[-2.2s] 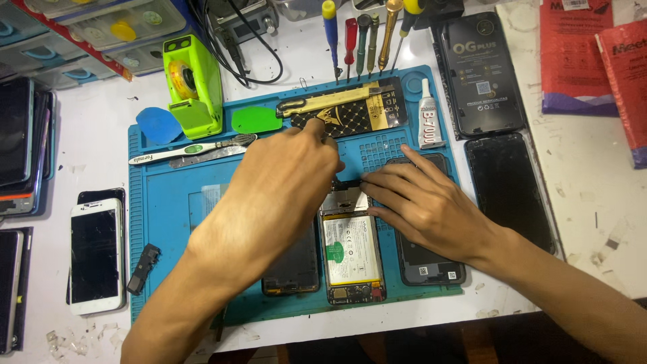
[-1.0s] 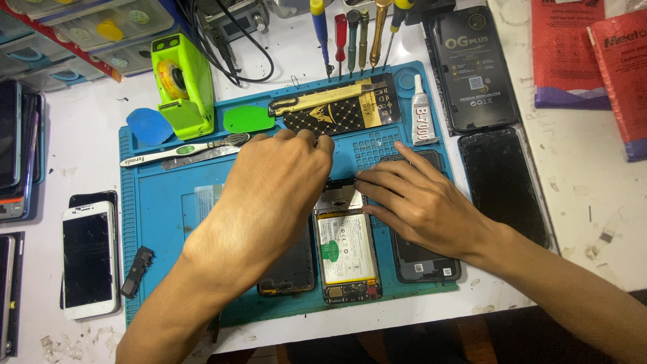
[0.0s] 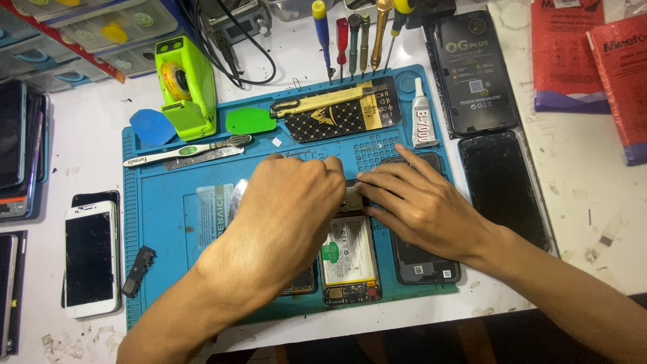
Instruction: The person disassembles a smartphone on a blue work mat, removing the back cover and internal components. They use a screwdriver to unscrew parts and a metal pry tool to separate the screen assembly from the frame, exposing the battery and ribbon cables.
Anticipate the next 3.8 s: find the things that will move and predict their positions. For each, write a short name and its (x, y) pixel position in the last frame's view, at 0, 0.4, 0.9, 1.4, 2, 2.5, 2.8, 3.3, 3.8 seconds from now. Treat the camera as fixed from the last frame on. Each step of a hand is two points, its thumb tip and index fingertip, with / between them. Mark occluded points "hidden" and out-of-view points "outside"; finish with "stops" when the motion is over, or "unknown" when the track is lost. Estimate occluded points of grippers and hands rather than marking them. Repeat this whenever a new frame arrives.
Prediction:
left hand: (314, 204)/(321, 197) (320, 207)/(325, 205) (295, 204)/(308, 204) (300, 202)/(312, 197) (281, 196)/(289, 202) (282, 198)/(290, 204) (291, 192)/(307, 190) (319, 164)/(295, 176) (281, 182)/(314, 167)

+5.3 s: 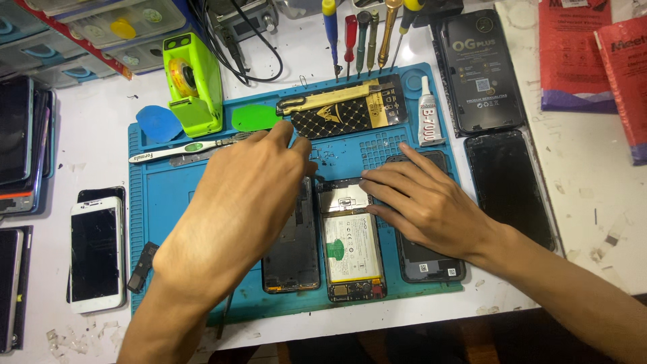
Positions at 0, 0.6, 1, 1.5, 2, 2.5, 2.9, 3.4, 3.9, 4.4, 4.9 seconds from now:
slim blue-gray screwdriver: hidden hidden hidden hidden (300, 199) (297, 204) (289, 199) (294, 229) (303, 230) (302, 227) (264, 200)
silver and black motherboard cover plate: (344, 196) (344, 196) (344, 196) (344, 196) (344, 196) (344, 196) (344, 196) (344, 196) (344, 196) (341, 191) (358, 177)
left hand: (272, 173)/(288, 171) (275, 185)/(295, 181) (288, 197)/(299, 187) (292, 194)/(307, 188) (297, 211)/(278, 203) (295, 218)/(278, 204) (292, 211)/(273, 201) (298, 234)/(280, 229) (307, 237)/(287, 232) (309, 236)/(294, 222) (267, 206)/(254, 195)
right hand: (368, 211)/(362, 185) (371, 209)/(362, 186) (372, 210)/(362, 186) (371, 209)/(362, 185) (372, 211)/(360, 182) (370, 208)/(360, 184) (373, 214)/(360, 184) (374, 209)/(356, 185) (372, 213)/(357, 183) (370, 205)/(356, 182) (383, 176)/(378, 173)

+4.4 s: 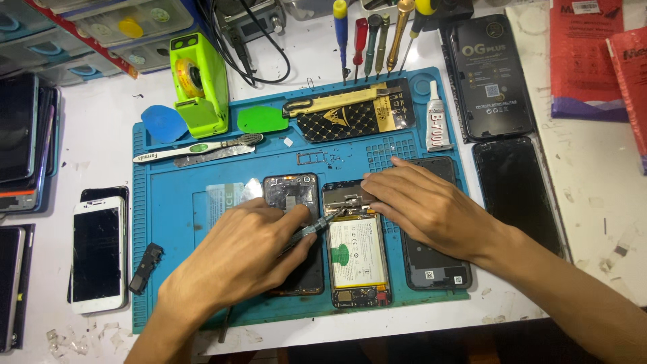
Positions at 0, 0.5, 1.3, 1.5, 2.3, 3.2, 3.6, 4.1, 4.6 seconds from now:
slim blue-gray screwdriver: (306, 232) (269, 202) (280, 209) (280, 209) hidden hidden hidden hidden hidden
silver and black motherboard cover plate: (347, 195) (364, 182) (369, 167) stops
white phone battery with green tab: (357, 253) (357, 253) (357, 253) (357, 253) (357, 253) (357, 253) (357, 253) (349, 258) (312, 232)
left hand: (313, 241)/(298, 227) (271, 209)/(258, 197) (282, 220)/(257, 217) (301, 220)/(284, 205) (331, 237)/(319, 228) (330, 236)/(321, 229) (328, 235)/(320, 226) (330, 229)/(324, 214) (289, 203)/(295, 207)
right hand: (375, 210)/(362, 187) (390, 181)/(385, 179) (369, 227)/(359, 199) (365, 236)/(341, 198) (360, 236)/(330, 186) (361, 247)/(332, 202) (366, 229)/(339, 201) (360, 224)/(336, 208) (370, 223)/(352, 181)

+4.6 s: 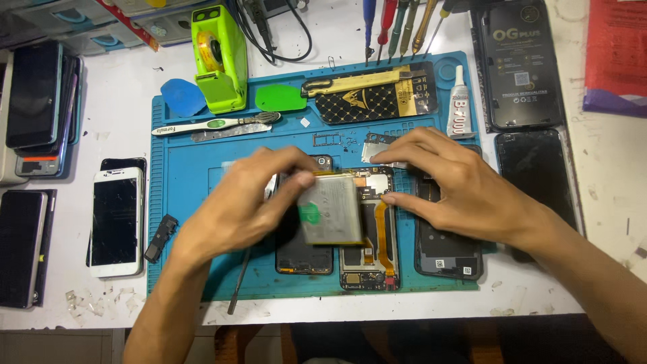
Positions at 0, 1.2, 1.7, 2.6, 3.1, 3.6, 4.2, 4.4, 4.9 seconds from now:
white phone battery with green tab: (330, 209) (255, 185) stops
left hand: (310, 178)/(314, 183) (247, 157)/(233, 151) (341, 200)/(346, 190) (347, 200)/(348, 190) stops
right hand: (388, 204)/(374, 160) (386, 201)/(385, 194) (388, 199)/(391, 191) (387, 197)/(393, 191) stops

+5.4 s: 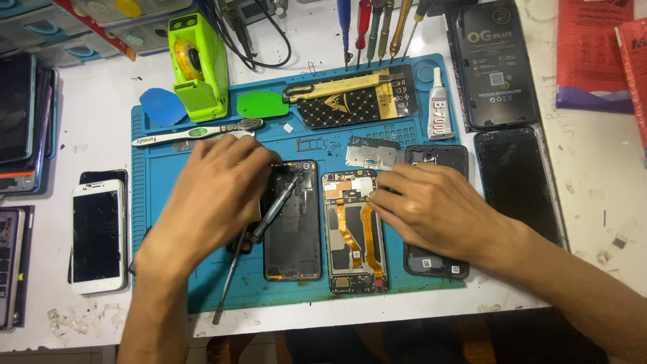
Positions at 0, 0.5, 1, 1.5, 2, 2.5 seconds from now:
white phone battery with green tab: (236, 196) (236, 199) (235, 197) (241, 174) (356, 240) (354, 238)
left hand: (266, 183)/(271, 167) (239, 220)/(231, 167) (246, 235)/(231, 170) (223, 152)/(212, 171) (364, 221)/(365, 208) (364, 228)/(355, 200)
right hand: (374, 207)/(375, 200) (376, 208)/(370, 199) (387, 213)/(372, 202) (392, 214)/(375, 201) (385, 210)/(374, 200) (379, 217)/(375, 201)

